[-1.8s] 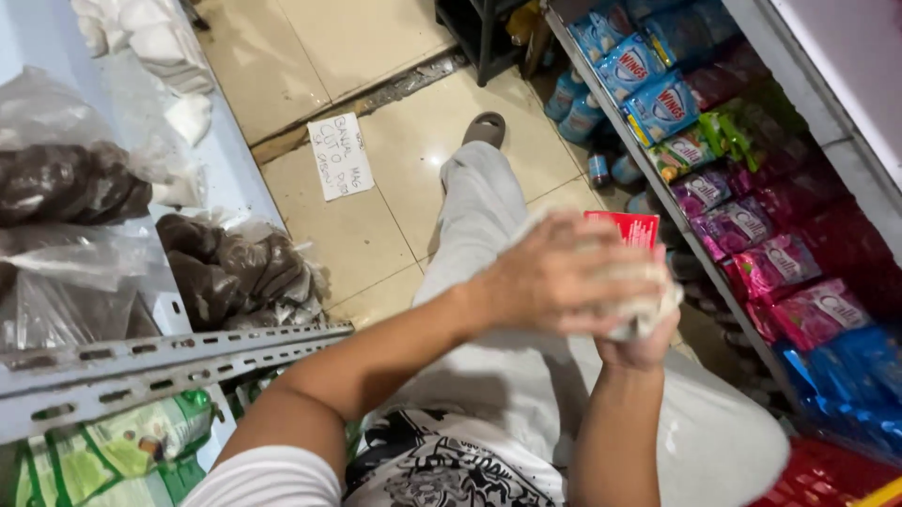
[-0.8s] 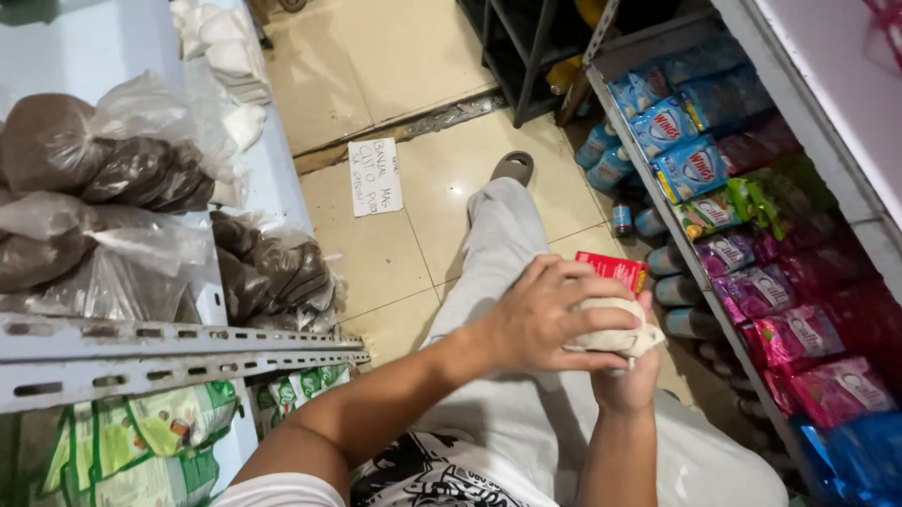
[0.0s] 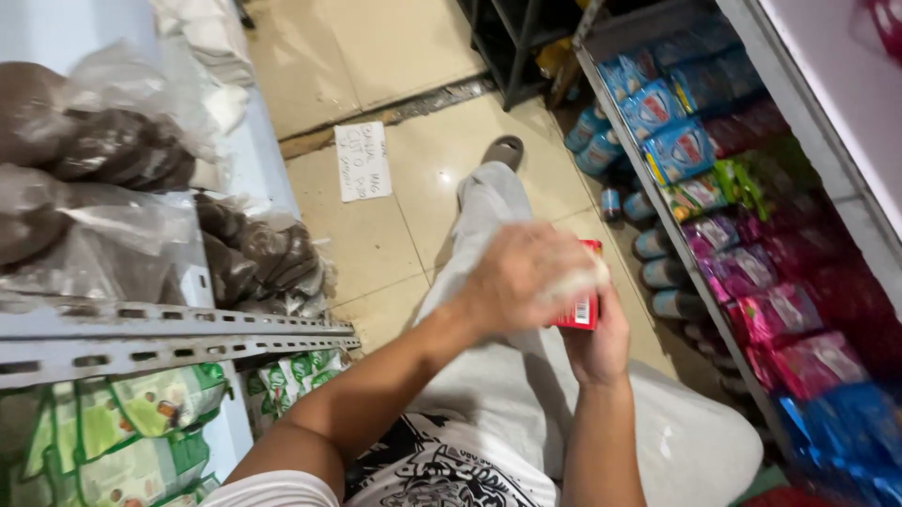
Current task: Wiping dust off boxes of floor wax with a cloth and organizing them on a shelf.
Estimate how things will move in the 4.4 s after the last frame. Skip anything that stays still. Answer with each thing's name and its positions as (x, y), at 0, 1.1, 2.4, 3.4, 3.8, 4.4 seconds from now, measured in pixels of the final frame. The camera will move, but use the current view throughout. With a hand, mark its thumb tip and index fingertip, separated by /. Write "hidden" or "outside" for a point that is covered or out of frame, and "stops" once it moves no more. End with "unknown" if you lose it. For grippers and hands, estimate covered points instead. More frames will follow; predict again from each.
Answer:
off-white cleaning cloth: (575, 275) (464, 297) (551, 291) (566, 302) (547, 313) (561, 316)
red floor wax box: (581, 296) (505, 291) (556, 321) (561, 269) (575, 294) (556, 263)
left hand: (588, 305)/(592, 269) (490, 296)/(472, 270) (568, 318)/(572, 287) (579, 334)/(581, 306) (562, 330)/(569, 299) (573, 350)/(562, 307)
right hand: (615, 271)/(575, 259) (529, 274)/(497, 264) (588, 274)/(547, 259) (602, 281)/(557, 274) (605, 293)/(571, 273) (602, 289)/(548, 257)

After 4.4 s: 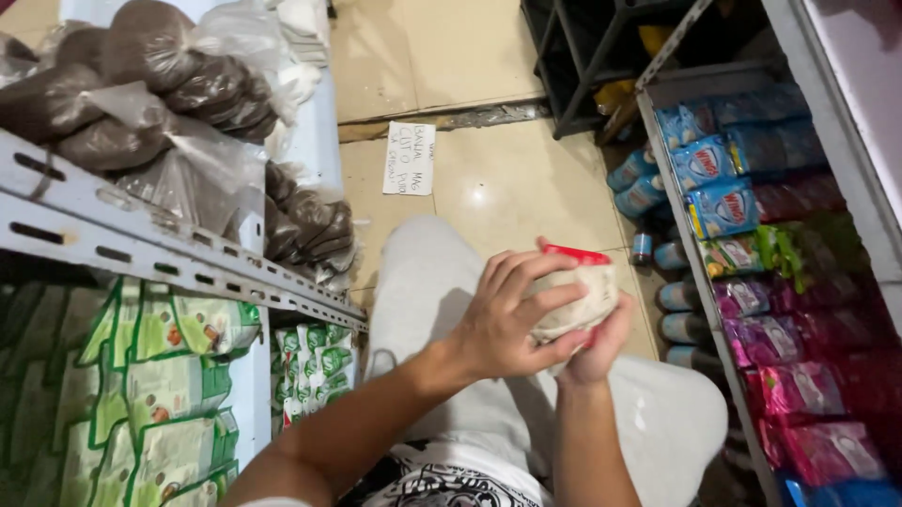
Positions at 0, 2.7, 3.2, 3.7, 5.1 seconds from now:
off-white cleaning cloth: (575, 299) (490, 298) (486, 287) (470, 304) (616, 319)
red floor wax box: (576, 259) (496, 244) (491, 231) (475, 250) (620, 359)
right hand: (618, 290)/(570, 252) (551, 269)/(488, 239) (538, 271)/(481, 242) (527, 269)/(469, 243) (658, 316)/(606, 280)

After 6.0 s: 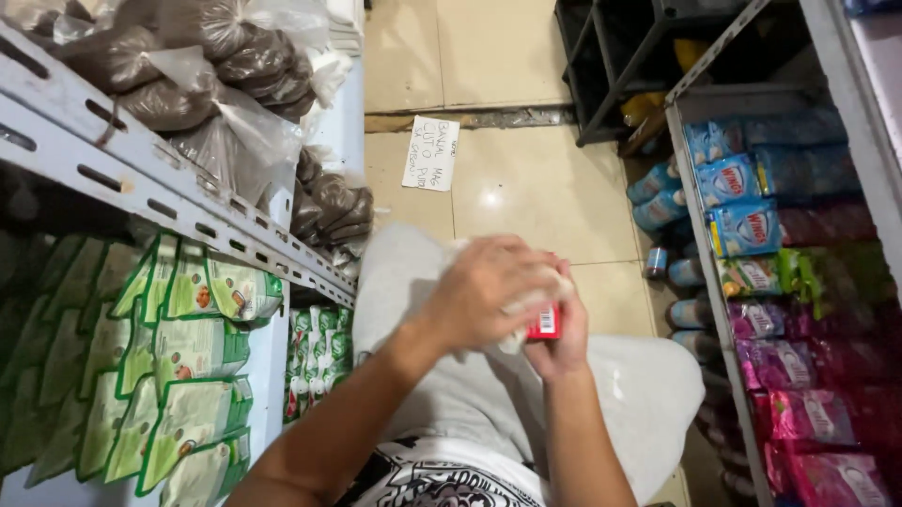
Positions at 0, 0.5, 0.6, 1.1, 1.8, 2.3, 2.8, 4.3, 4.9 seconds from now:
off-white cleaning cloth: (524, 299) (554, 291) (560, 278) (608, 295) (582, 316) (590, 329) (619, 348) (549, 295) (712, 473)
red floor wax box: (544, 320) (561, 329) (563, 328) (603, 353) (587, 278) (605, 296) (645, 334) (558, 276) (734, 438)
left hand: (548, 309)/(552, 285) (569, 314)/(585, 287) (577, 300)/(599, 276) (629, 330)/(645, 315) (594, 351)/(610, 332) (594, 359)/(615, 345) (619, 381)/(645, 370) (560, 326)/(585, 305) (689, 506)/outside
right hand: (569, 265)/(519, 246) (594, 276)/(558, 262) (599, 292)/(570, 267) (647, 325)/(625, 296) (623, 273)/(569, 244) (638, 305)/(597, 271) (679, 347)/(641, 301) (586, 269)/(534, 241) (775, 471)/(752, 400)

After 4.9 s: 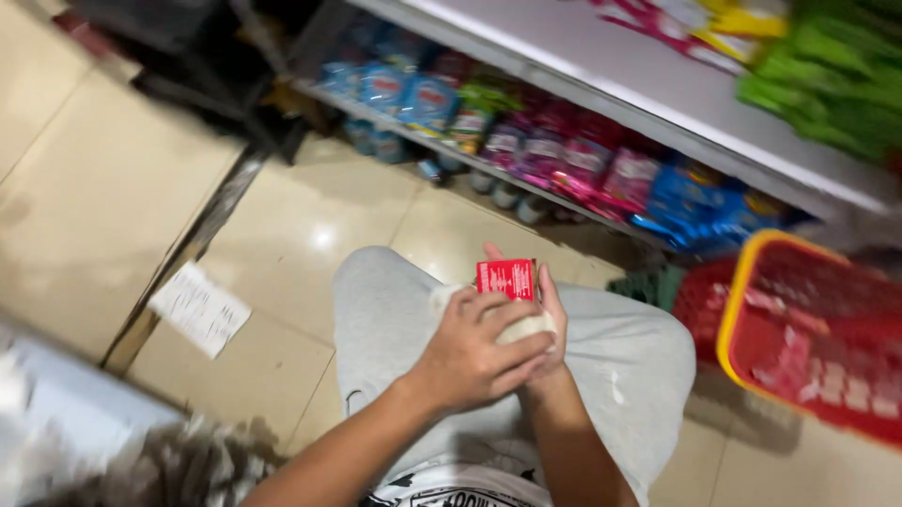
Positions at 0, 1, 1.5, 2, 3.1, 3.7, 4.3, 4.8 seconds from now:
off-white cleaning cloth: (516, 325) (479, 303) (327, 326) (368, 316) (496, 309) (423, 294) (557, 337) (546, 302)
red floor wax box: (507, 282) (500, 241) (361, 270) (421, 299) (487, 262) (431, 262) (579, 347) (561, 248)
left hand: (532, 359)/(549, 336) (513, 334)/(517, 317) (374, 331)/(349, 315) (403, 330)/(393, 307) (514, 333)/(523, 311) (453, 316)/(454, 294) (581, 341)/(594, 316) (550, 313)/(568, 285)
right hand: (544, 268)/(486, 250) (534, 255)/(511, 201) (378, 308)/(369, 228) (449, 277)/(421, 250) (530, 268)/(499, 225) (487, 303)/(455, 234) (542, 350)/(598, 254) (540, 323)/(615, 214)

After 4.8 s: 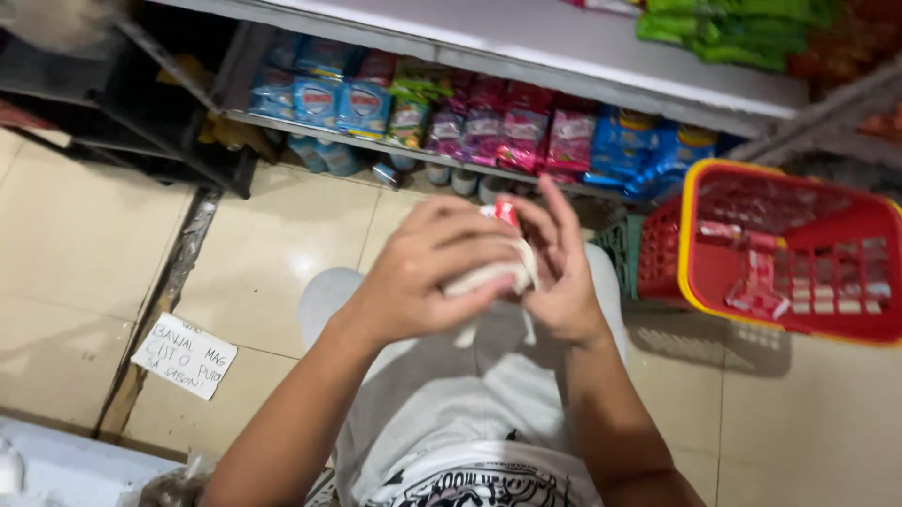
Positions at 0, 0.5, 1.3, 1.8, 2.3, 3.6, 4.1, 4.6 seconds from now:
off-white cleaning cloth: (490, 270) (396, 269) (542, 267) (591, 271) (560, 305) (539, 203) hidden hidden
red floor wax box: (505, 217) (444, 259) (558, 239) (585, 231) (609, 257) outside outside outside
left hand: (497, 280)/(507, 250) (419, 270)/(419, 244) (555, 287)/(560, 274) (593, 295)/(612, 280) (585, 289)/(580, 246) (547, 188)/(547, 184) unknown
right hand: (496, 294)/(551, 174) (436, 292)/(451, 204) (594, 240)/(546, 228) (627, 245)/(584, 231) (661, 237)/(618, 220) outside outside outside

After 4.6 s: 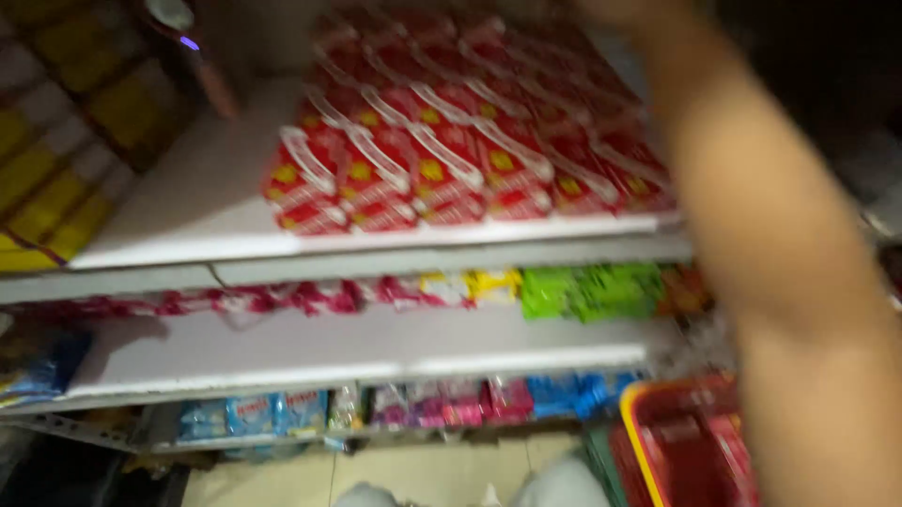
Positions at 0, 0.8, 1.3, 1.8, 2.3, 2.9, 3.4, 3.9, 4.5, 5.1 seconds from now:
red floor wax box: (631, 419) (631, 419) (625, 433) (616, 455) outside outside outside outside outside outside
right hand: (535, 56)/(539, 40) (719, 418)/(707, 421) (625, 431)/(629, 432) (625, 482)/(621, 445) outside outside outside outside outside outside

